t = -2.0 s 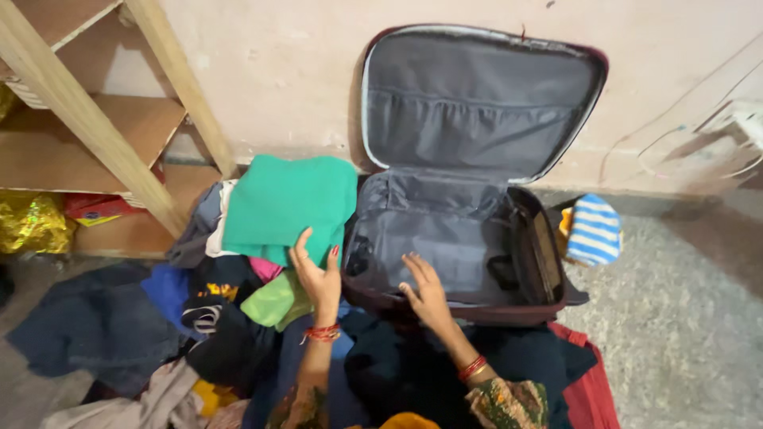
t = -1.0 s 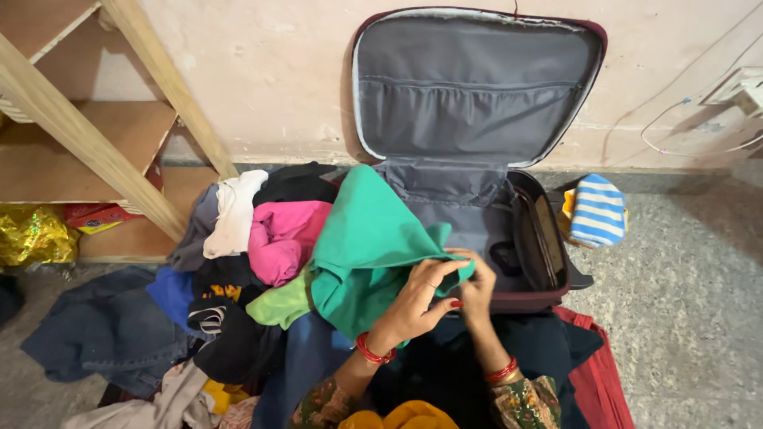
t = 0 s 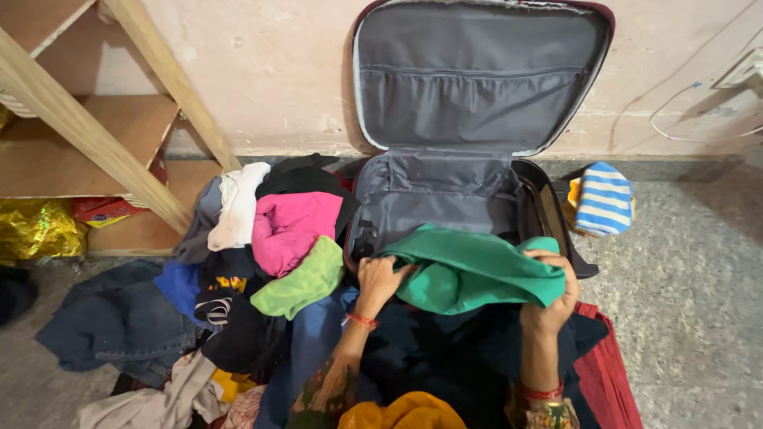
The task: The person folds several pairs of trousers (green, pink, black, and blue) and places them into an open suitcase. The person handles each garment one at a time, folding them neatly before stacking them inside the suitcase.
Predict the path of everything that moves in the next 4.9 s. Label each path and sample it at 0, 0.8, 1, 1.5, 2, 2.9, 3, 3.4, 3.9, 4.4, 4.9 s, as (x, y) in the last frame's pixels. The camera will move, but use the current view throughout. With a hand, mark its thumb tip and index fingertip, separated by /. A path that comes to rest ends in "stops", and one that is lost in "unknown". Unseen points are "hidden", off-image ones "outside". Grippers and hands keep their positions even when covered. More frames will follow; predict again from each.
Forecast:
green trousers: (471, 271) (476, 278) (476, 260) (470, 252) (448, 174) (321, 243) (321, 242) (318, 206) (389, 191) (429, 245) (402, 291)
small lime green cloth: (303, 282) (303, 282) (303, 282) (303, 282) (303, 282) (303, 282) (303, 282) (307, 267) (312, 249) (307, 292) hidden
left hand: (414, 266)/(397, 264) (418, 259)/(397, 215) (393, 228)/(385, 209) (416, 257)/(412, 249) (326, 154)/(333, 125) (289, 250)/(279, 224) (281, 236)/(280, 214) (266, 165)/(260, 159) (272, 153)/(270, 135) (238, 177)/(232, 172) (319, 236)/(304, 221)
right hand: (540, 269)/(537, 267) (541, 287)/(538, 282) (561, 260)/(561, 243) (549, 227)/(546, 222) (689, 149)/(679, 157) (445, 271)/(445, 244) (451, 269)/(446, 257) (456, 222)/(462, 216) (583, 171)/(587, 162) (727, 227)/(740, 226) (551, 245)/(553, 231)

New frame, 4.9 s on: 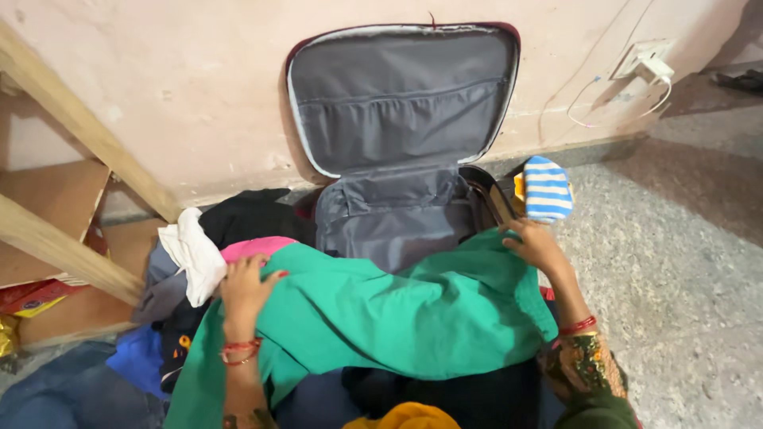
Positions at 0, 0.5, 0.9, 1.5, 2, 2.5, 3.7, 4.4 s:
green trousers: (376, 312) (364, 314) (361, 317) (381, 297) (385, 292) (375, 306) (318, 311) (307, 311)
left hand: (284, 274)/(265, 261) (350, 261)/(340, 252) (387, 282)/(370, 278) (365, 234)/(360, 232) (366, 228)/(362, 224) (367, 243)/(366, 236) (373, 288)/(364, 265) (369, 300)/(375, 278)
right hand: (504, 241)/(503, 227) (498, 254)/(509, 246) (481, 242)/(493, 231) (548, 189)/(554, 185) (551, 228)/(602, 185) (515, 278)/(540, 261) (402, 280)/(390, 258) (384, 274)/(381, 263)

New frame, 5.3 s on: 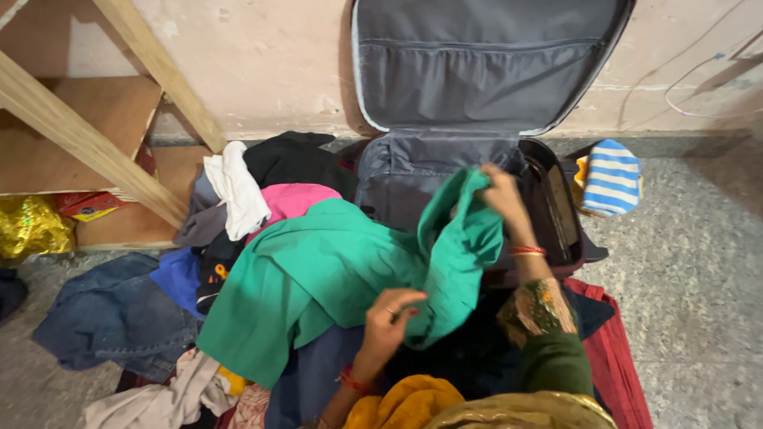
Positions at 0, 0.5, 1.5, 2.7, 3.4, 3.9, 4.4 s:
green trousers: (352, 268) (375, 263) (378, 258) (403, 245) (425, 237) (427, 243) (453, 238)
left hand: (412, 306)/(422, 294) (420, 278)/(406, 267) (405, 209)/(397, 198) (459, 275)/(477, 255) (398, 284)/(414, 276) (409, 283)/(416, 272) (388, 284)/(395, 271)
right hand: (480, 191)/(477, 177) (578, 218)/(579, 200) (530, 206)/(546, 204) (612, 128)/(610, 119) (719, 131)/(735, 127) (674, 190)/(682, 190) (761, 189)/(762, 192)

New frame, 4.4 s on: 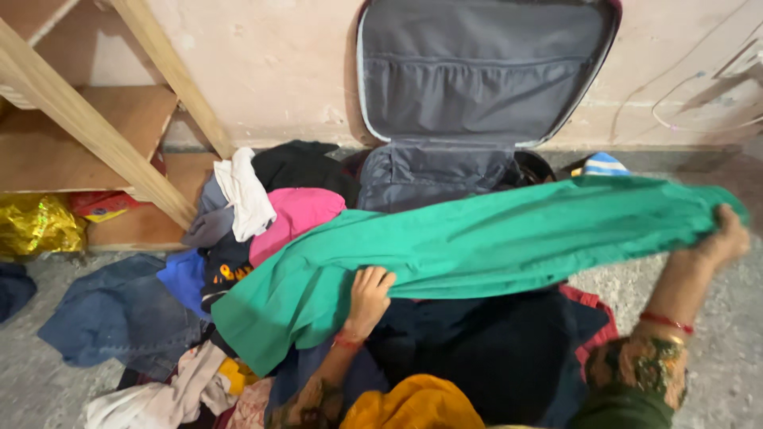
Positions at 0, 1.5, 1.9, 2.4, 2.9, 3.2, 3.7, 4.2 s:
green trousers: (447, 247) (431, 266) (448, 284) (413, 291) (408, 291) (410, 283) (412, 287) (409, 280)
left hand: (385, 291)/(392, 278) (273, 281)/(278, 267) (230, 296)/(237, 282) (270, 276)/(277, 254) (317, 245)/(314, 236) (324, 236)/(318, 225) (330, 214)/(320, 208) (351, 216)/(353, 211)
right hand: (730, 200)/(731, 202) (609, 306)/(641, 303) (654, 331)/(695, 324) (562, 276)/(573, 256) (406, 240)/(401, 239) (399, 237)/(398, 233) (398, 231)/(400, 227) (446, 250)/(428, 245)

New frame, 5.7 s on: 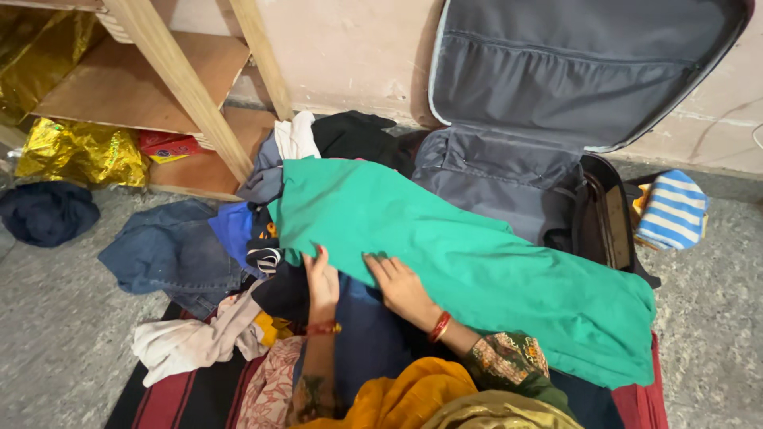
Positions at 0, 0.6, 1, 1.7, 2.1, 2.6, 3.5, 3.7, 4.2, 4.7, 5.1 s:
green trousers: (459, 265) (434, 250) (438, 268) (486, 285) (492, 286) (493, 293) (489, 293) (489, 294) (503, 303) (475, 332) (494, 280)
left hand: (323, 252)/(311, 233) (226, 205)/(237, 185) (226, 243)/(234, 229) (423, 310)/(453, 290) (453, 321)/(479, 297) (424, 287)/(426, 270) (364, 282)/(359, 278) (360, 276)/(349, 279) (353, 254)/(355, 245) (302, 294)/(308, 279) (331, 232)/(331, 221)
right hand: (379, 288)/(364, 255) (382, 296)/(361, 279) (369, 317)/(359, 294) (468, 272)/(460, 264) (512, 263)/(501, 247) (519, 275)/(538, 253) (653, 357)/(646, 353) (665, 359)/(629, 340) (683, 355)/(707, 360) (682, 396)/(711, 392) (701, 324)/(707, 312)

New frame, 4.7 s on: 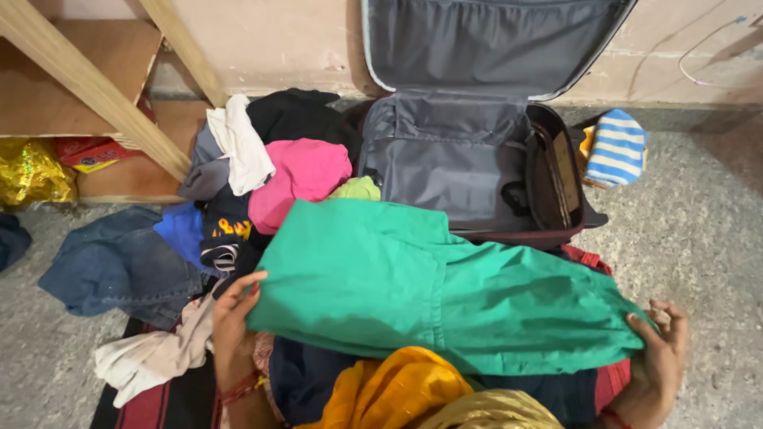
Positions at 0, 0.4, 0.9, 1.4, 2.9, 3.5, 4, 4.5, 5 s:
green trousers: (441, 294) (455, 240) (452, 234) (456, 236) (452, 239) (453, 243) (477, 254) (451, 238) (422, 232)
small lime green cloth: (356, 189) (356, 189) (356, 189) (356, 189) (356, 189) (356, 189) (359, 247) (366, 294) (366, 294)
left hand: (260, 286)/(264, 270) (284, 217)/(283, 206) (344, 240)/(320, 205) (329, 248)/(335, 208) (394, 292)/(389, 278) (432, 281)/(433, 264) (480, 350)/(495, 290) (451, 272)/(467, 250) (384, 245)/(408, 228)
right hand: (633, 319)/(658, 312) (646, 252)/(651, 240) (590, 245)/(625, 235) (632, 248)/(648, 247) (443, 259)/(424, 228) (448, 275)/(437, 236) (516, 238)/(545, 206) (418, 261)/(411, 227) (384, 275)/(386, 220)

